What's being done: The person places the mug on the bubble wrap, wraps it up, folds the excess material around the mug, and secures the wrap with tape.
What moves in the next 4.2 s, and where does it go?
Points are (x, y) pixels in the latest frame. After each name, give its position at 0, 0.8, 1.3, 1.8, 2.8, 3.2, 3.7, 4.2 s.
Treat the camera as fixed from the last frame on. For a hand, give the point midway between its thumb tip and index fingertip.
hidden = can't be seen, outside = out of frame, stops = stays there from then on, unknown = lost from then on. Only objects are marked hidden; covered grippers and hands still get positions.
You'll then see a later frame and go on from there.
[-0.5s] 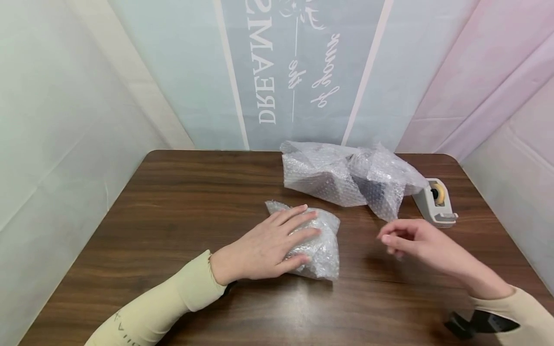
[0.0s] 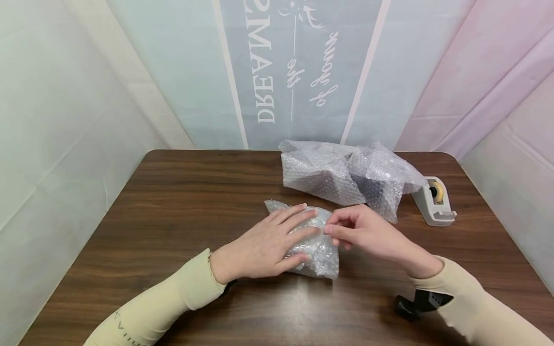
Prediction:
bubble wrap sheet: (307, 241) (309, 242) (309, 242) (308, 242) (310, 241) (306, 240) (285, 233) (263, 219)
left hand: (319, 244) (317, 239) (316, 241) (317, 238) (315, 241) (317, 259) (300, 263) (275, 231)
right hand: (332, 236) (325, 235) (335, 247) (321, 248) (338, 237) (343, 252) (315, 242) (298, 224)

